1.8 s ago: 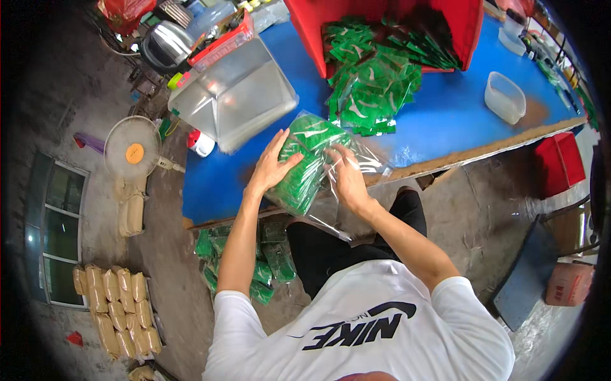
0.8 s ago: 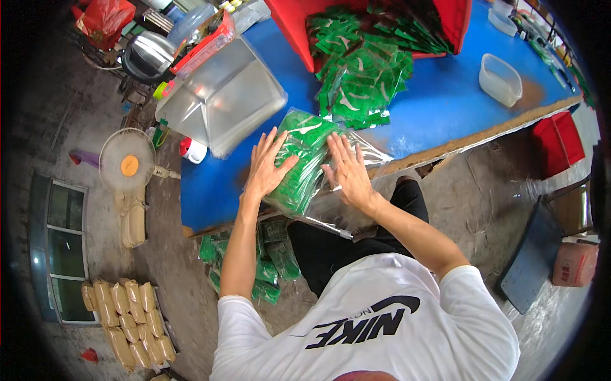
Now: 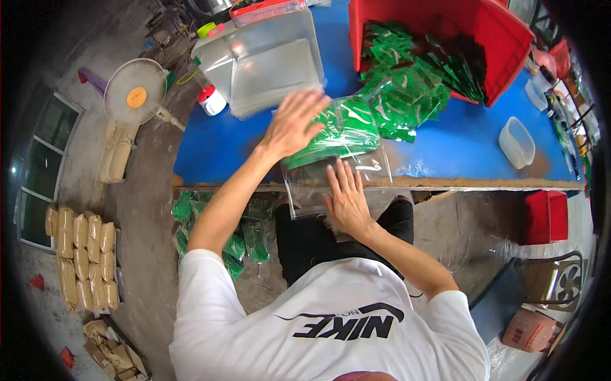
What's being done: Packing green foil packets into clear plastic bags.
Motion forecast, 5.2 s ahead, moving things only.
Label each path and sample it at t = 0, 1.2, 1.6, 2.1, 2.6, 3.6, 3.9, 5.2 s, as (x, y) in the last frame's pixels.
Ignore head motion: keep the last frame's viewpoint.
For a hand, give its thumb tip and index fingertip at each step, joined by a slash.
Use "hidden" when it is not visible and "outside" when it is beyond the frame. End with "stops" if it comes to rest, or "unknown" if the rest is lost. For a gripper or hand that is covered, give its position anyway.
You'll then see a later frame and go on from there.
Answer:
clear plastic bag of green packets: (334, 135) (324, 138) (325, 138) (319, 142) (325, 142) (331, 142) (309, 114) (306, 153)
thin clear adhesive backing strip: hidden hidden hidden (349, 229) (455, 205) hidden hidden hidden
left hand: (323, 133)/(333, 110) (294, 215)/(288, 214) (288, 221)/(283, 215) (290, 131)/(268, 121) (239, 176)/(244, 177) (267, 171)/(269, 166) (199, 84)/(206, 82) (233, 161)/(240, 167)
right hand: (327, 192)/(333, 165) (303, 203)/(292, 186) (304, 221)/(301, 215) (371, 257)/(372, 250) (453, 225)/(453, 217) (391, 148)/(391, 140) (389, 42)/(387, 46) (356, 135)/(358, 152)

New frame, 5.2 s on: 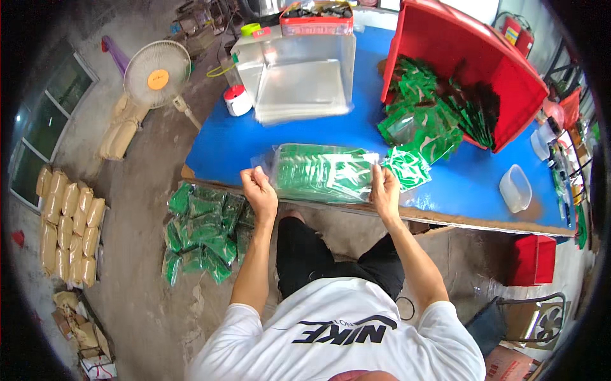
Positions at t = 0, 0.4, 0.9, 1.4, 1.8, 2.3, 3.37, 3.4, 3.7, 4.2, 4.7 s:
clear plastic bag of green packets: (325, 173) (319, 179) (306, 194) (279, 268) (194, 220) hidden hidden hidden hidden hidden hidden
stack of green foil packets: hidden hidden hidden hidden hidden hidden hidden hidden hidden (355, 163) (322, 195)
left hand: (255, 167)/(259, 174) (260, 171)/(253, 180) (268, 197)/(247, 196) (248, 261)/(265, 256) (219, 237)/(227, 244) (269, 252)/(272, 252) (256, 232)/(257, 241) (249, 234)/(248, 241) (307, 241)/(309, 243) (329, 237)/(330, 248) (325, 214)/(325, 210)
right hand: (376, 166)/(375, 182) (372, 174)/(377, 182) (338, 164)/(364, 157) (327, 248)/(336, 249) (411, 253)/(412, 258) (413, 267)/(404, 264) (394, 261)/(388, 255) (391, 267)/(388, 254) (408, 157)/(413, 119) (384, 147)/(411, 134) (341, 219)/(336, 195)

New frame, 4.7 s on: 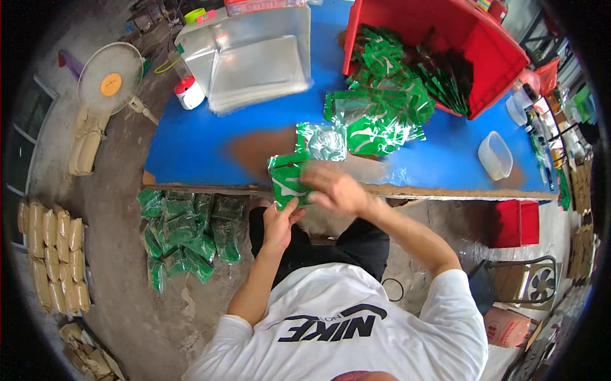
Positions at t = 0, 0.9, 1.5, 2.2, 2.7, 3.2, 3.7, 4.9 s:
stack of green foil packets: (289, 179) (298, 180) (282, 186) (304, 200) (287, 193) (274, 206) (274, 204) (268, 213)
left hand: (295, 199)/(294, 194) (301, 203)/(295, 189) (286, 207)/(285, 198) (286, 217)/(283, 210) (287, 212)/(291, 200) (279, 219)/(281, 207) (277, 215)/(277, 203) (266, 235)/(272, 217)
right hand: (312, 204)/(304, 178) (313, 194)/(315, 190) (330, 143)/(352, 130) (335, 184)/(328, 175) (322, 210)/(314, 176) (316, 165)/(322, 139) (325, 177)/(333, 136) (322, 205)/(321, 182)

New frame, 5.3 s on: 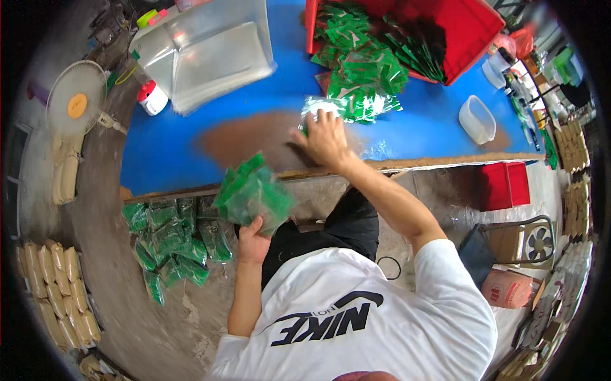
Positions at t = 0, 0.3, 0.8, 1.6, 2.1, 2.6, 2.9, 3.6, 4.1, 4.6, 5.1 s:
stack of green foil packets: (253, 195) (258, 188) (253, 198) (276, 181) (263, 181) (249, 204) (261, 186) (257, 186) (263, 178) (258, 181) (260, 184)
green foil packet: (323, 114) (285, 173) hidden hidden hidden hidden hidden hidden hidden hidden hidden
green foil packet: hidden hidden hidden hidden (350, 107) (289, 164) hidden hidden hidden hidden hidden
green foil packet: hidden hidden hidden hidden hidden (342, 110) (346, 111) (280, 159) hidden hidden hidden
left hand: (259, 219)/(257, 201) (262, 207)/(256, 191) (256, 224)/(262, 199) (276, 205)/(274, 189) (264, 202)/(267, 187) (250, 222)/(260, 199) (259, 212)/(261, 194) (264, 211)/(260, 191) (268, 210)/(263, 190) (262, 208)/(260, 191) (258, 212)/(256, 194)
right hand: (298, 125)/(315, 115) (283, 154)/(291, 155) (297, 176)/(300, 164) (319, 128)/(334, 107) (302, 165)/(300, 152) (300, 184)/(302, 165) (318, 108)/(333, 104) (299, 184)/(287, 172) (306, 109)/(323, 97) (326, 81)/(348, 69) (323, 87)/(348, 76)

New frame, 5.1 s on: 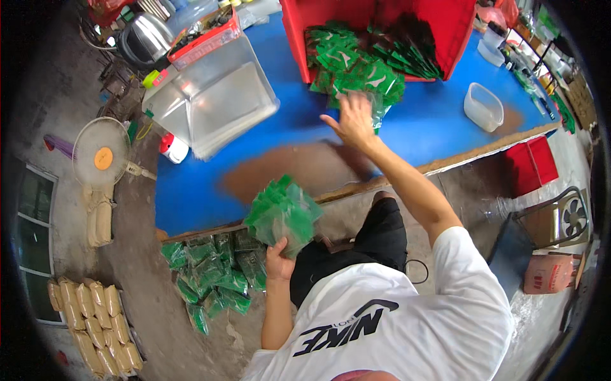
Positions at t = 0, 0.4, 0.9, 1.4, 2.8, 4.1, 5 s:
stack of green foil packets: (283, 214) (279, 218) (270, 234) (275, 223) (278, 230) (271, 227) (279, 225)
loose pile of green foil packets: (363, 81) (363, 81) (363, 81) (361, 83) (349, 56) (342, 116) (326, 127)
green foil packet: (363, 110) (299, 184) hidden hidden hidden hidden hidden
green foil packet: hidden (338, 100) (304, 196) hidden hidden hidden hidden
left hand: (284, 240)/(281, 224) (279, 246)/(280, 227) (269, 251)/(278, 229) (270, 252)/(273, 236) (274, 258)/(274, 243) (270, 252)/(272, 231) (279, 251)/(280, 232)
right hand: (322, 114)/(344, 98) (297, 202)/(312, 203) (319, 220)/(309, 200) (384, 74)/(405, 81) (365, 53)/(365, 49) (330, 126)/(344, 96) (327, 118)/(337, 118)

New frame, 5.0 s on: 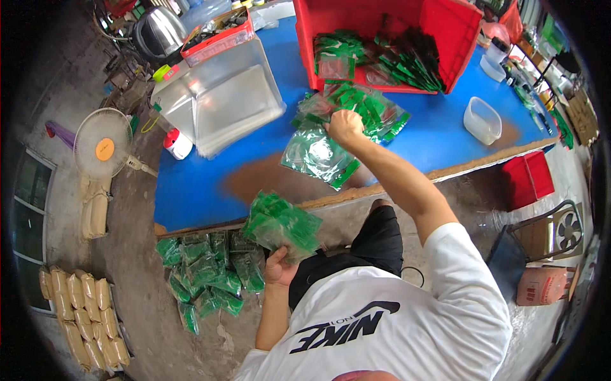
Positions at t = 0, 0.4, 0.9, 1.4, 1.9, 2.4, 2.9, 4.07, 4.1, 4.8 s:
stack of green foil packets: (282, 225) (288, 219) (278, 206) (282, 207) (285, 231) (262, 223) stops
green foil packet: hidden hidden hidden hidden hidden (309, 147) (296, 170) hidden hidden hidden
left hand: (281, 250)/(283, 232) (283, 247)/(290, 226) (277, 234)/(281, 218) (287, 236)/(291, 208) (278, 264)/(281, 243) (264, 249)/(263, 233) (275, 242)/(267, 225) (261, 245)/(262, 231) stops
right hand: (336, 124)/(345, 125) (357, 114)/(360, 109) (350, 113)/(367, 91) (327, 192)/(321, 186) (309, 167)/(320, 153) (292, 165)/(298, 153) (290, 190)/(287, 178) (299, 195)/(293, 183) (300, 183)/(296, 169) (301, 152)/(310, 144)

